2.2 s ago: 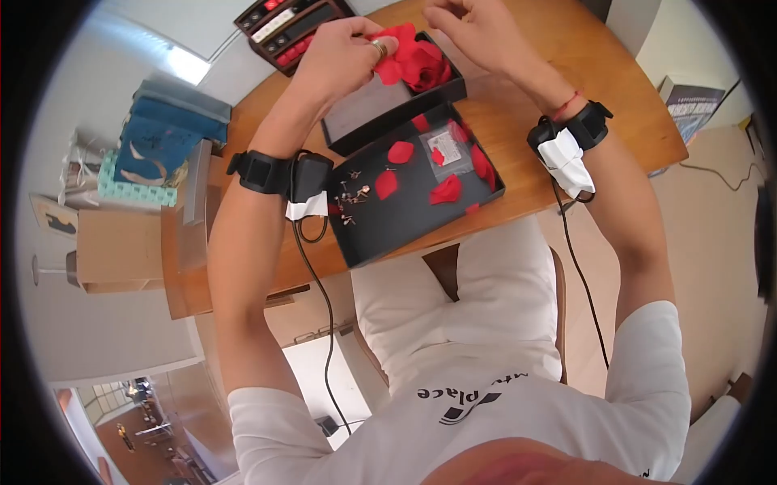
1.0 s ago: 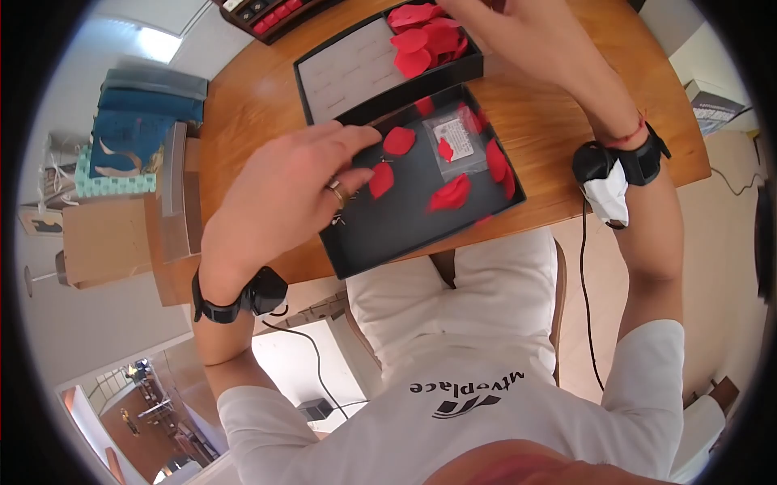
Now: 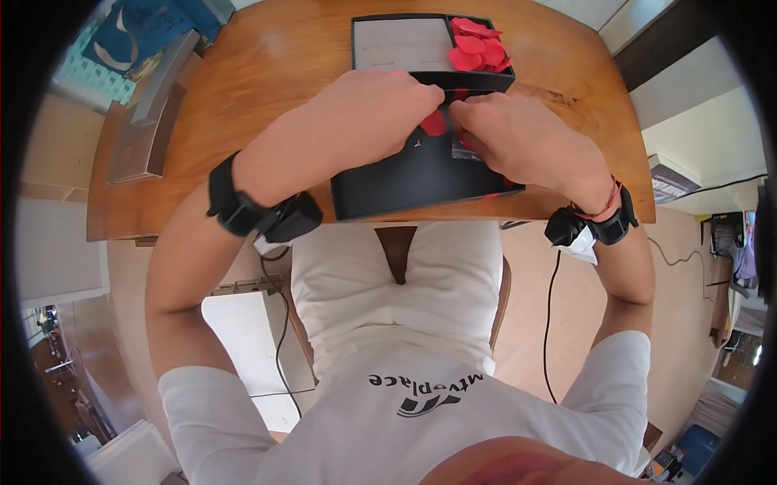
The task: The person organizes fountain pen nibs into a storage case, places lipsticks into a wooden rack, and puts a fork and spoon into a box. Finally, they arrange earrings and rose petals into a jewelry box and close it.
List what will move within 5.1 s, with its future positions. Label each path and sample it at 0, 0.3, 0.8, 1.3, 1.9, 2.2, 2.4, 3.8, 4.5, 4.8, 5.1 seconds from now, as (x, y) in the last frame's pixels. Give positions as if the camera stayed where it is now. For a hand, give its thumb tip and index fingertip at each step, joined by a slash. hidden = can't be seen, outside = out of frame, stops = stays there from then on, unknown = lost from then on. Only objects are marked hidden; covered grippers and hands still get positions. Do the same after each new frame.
bunch of red rose petals: (478, 47) (478, 47) (483, 47) (484, 42) (484, 42) (484, 42) (484, 42) (441, 57) (422, 58) (414, 54) (408, 56)
folded red rose petals: (467, 141) (488, 95) hidden hidden hidden hidden hidden hidden hidden hidden hidden
red rose petal: (509, 160) (509, 160) (509, 160) (511, 131) hidden hidden hidden hidden hidden hidden hidden
left hand: (402, 116)/(411, 109) (404, 119)/(410, 117) (454, 30)/(445, 29) (472, 89)/(468, 75) (449, 163)/(438, 136) (412, 125)/(412, 98) (401, 146)/(405, 117) (467, 47)/(464, 33) (471, 39)/(463, 33) (478, 34)/(465, 30) (481, 29)/(471, 27)
right hand: (477, 136)/(474, 126) (492, 88)/(493, 84) (518, 109)/(510, 82) (528, 132)/(522, 121) (506, 83)/(509, 73) (505, 115)/(502, 110) (505, 98)/(502, 95) (508, 44)/(505, 42) (509, 49)/(506, 51) (498, 62)/(502, 62) (521, 28)/(520, 31)

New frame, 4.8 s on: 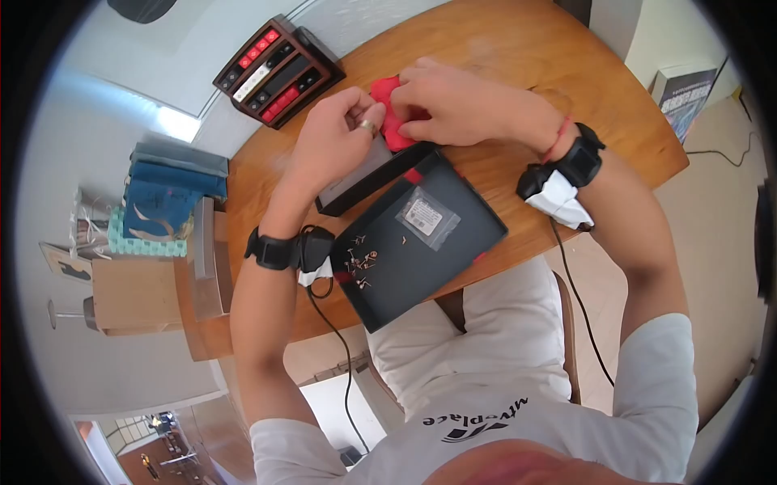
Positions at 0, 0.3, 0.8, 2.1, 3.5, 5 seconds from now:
small clear plastic bag with label: (427, 217) (427, 217) (427, 217) (415, 204) (363, 130) (363, 130)
bunch of red rose petals: (393, 115) (383, 129) stops
left hand: (382, 114)/(373, 115) (381, 107)/(377, 107) (375, 98)/(377, 85) (367, 199)/(366, 192) (336, 264)/(336, 243) (257, 417)/(212, 411)
right hand: (413, 127)/(419, 122) (412, 76)/(417, 75) (413, 70)/(422, 71) (420, 190)/(415, 181) (376, 174)/(377, 163) (408, 236)/(415, 226)

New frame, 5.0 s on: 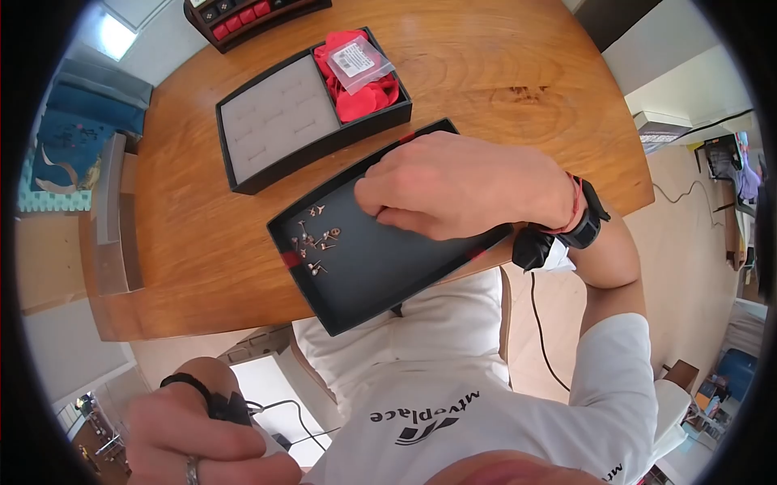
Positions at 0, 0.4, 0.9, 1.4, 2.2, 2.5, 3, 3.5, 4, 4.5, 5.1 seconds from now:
black jewelry box with grey insert: (311, 109) (311, 109) (311, 109) (311, 109) (311, 109) (311, 109) (311, 109) (311, 109) (311, 109) (297, 110) (388, 188)
black box lid with red ribbon: (388, 228) (388, 228) (388, 228) (388, 228) (388, 228) (388, 228) (354, 249) (321, 92) (314, 0) outside (360, 20)
bunch of rose-gold stud earrings: (314, 240) (314, 240) (314, 240) (314, 240) (314, 240) (314, 240) (307, 222) (276, 190) (247, 159) (332, 233) (332, 233)
small rose-gold stud earring: hidden (373, 214) (363, 181) (273, 72) (249, 155) (253, 154) (253, 154) (253, 154) hidden hidden hidden
right hand: (396, 214)/(404, 202) (394, 213)/(401, 202) (367, 191)/(363, 185) (264, 78)/(271, 67) (234, 162)/(236, 152) (392, 289)/(358, 242) (441, 312)/(439, 273) outside outside unknown

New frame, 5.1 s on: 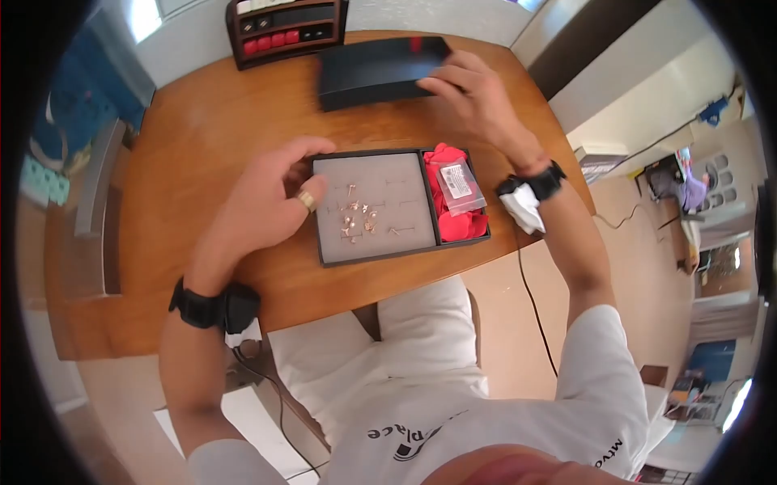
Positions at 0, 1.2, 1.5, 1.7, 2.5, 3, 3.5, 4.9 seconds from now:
black jewelry box with grey insert: (401, 204) (382, 216) stops
black box lid with red ribbon: (382, 70) hidden hidden hidden (343, 95) stops
white clover stud earring: hidden (342, 207) (345, 175) (346, 194) (350, 196) (352, 198) (346, 204) (346, 204)
left hand: (318, 183)/(332, 150) (315, 187)/(326, 174) (328, 191)/(335, 169) (322, 182)/(329, 165) (320, 185)/(324, 171) (337, 206)/(342, 190) (332, 202)/(332, 187) (347, 207)/(352, 194)
right hand: (431, 86)/(433, 80) (371, 214)/(351, 196) (361, 175)/(360, 164) (369, 193)/(358, 181) (372, 211)/(356, 199) (374, 163)/(363, 157) (384, 198)/(369, 192) (363, 198)/(360, 192)

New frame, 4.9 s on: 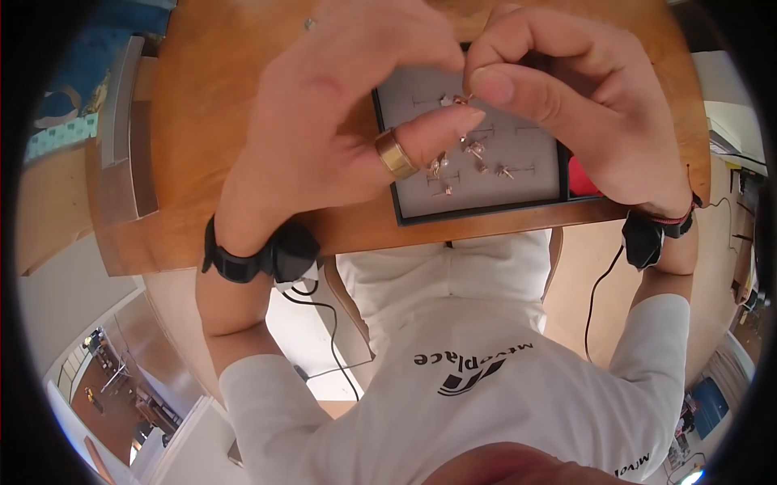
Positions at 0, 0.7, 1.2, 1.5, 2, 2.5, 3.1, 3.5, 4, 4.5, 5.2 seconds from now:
white clover stud earring: (465, 98) (416, 108) (416, 102) hidden hidden hidden hidden hidden (415, 110) stops
rose-gold stud earring: hidden hidden hidden hidden hidden hidden hidden (440, 142) (475, 39) (478, 37) (477, 47)
left hand: (449, 112)/(462, 95) (405, 98)/(400, 92) (400, 96)/(393, 85) (404, 115)/(403, 96) (411, 140)/(418, 113) (408, 124)/(422, 113) (395, 166)/(405, 143) (395, 179)/(400, 151) (406, 135)/(429, 102) (431, 149)/(456, 123) (443, 150)/(459, 130)
right hand: (483, 109)/(478, 96) (506, 48)/(502, 45) (502, 51)/(505, 48) (495, 77)/(502, 61) (473, 158)/(458, 126) (472, 127)/(469, 97) (475, 121)/(476, 103) (472, 160)/(456, 134) (492, 72)/(490, 56) (502, 53)/(499, 37) (504, 58)/(487, 31)

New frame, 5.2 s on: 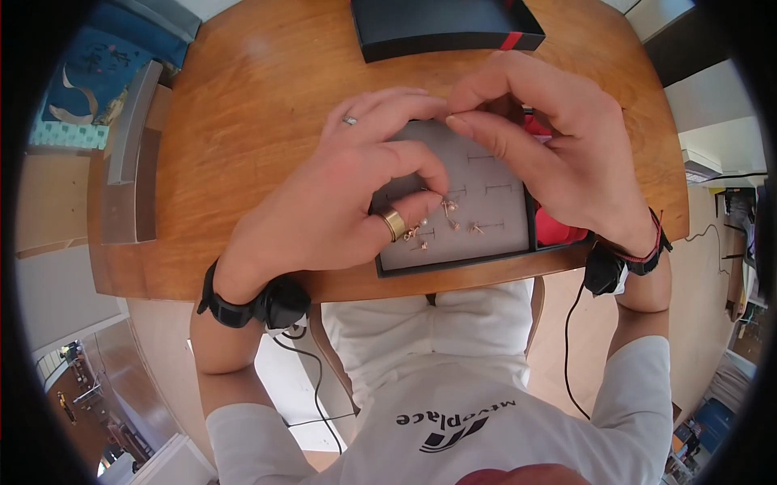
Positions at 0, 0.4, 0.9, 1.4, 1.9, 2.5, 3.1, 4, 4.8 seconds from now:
rose-gold stud earring: (447, 115) (452, 109) (456, 110) (458, 106) (462, 97) (468, 84) (462, 86) hidden hidden
left hand: (420, 208)/(433, 190) (407, 180)/(425, 173) (402, 209)/(425, 189) (393, 225)/(421, 206) (385, 235)/(414, 222) (373, 231)/(403, 221) (401, 212)/(426, 191) (429, 207)/(448, 185) (401, 214)/(409, 198)
right hand: (470, 124)/(456, 101) (478, 117)/(452, 100) (483, 115)/(465, 97) (480, 117)/(465, 92) (477, 106)/(470, 86) (482, 90)/(478, 81) (481, 93)/(483, 86) (473, 98)/(487, 99) (461, 111)/(478, 110)

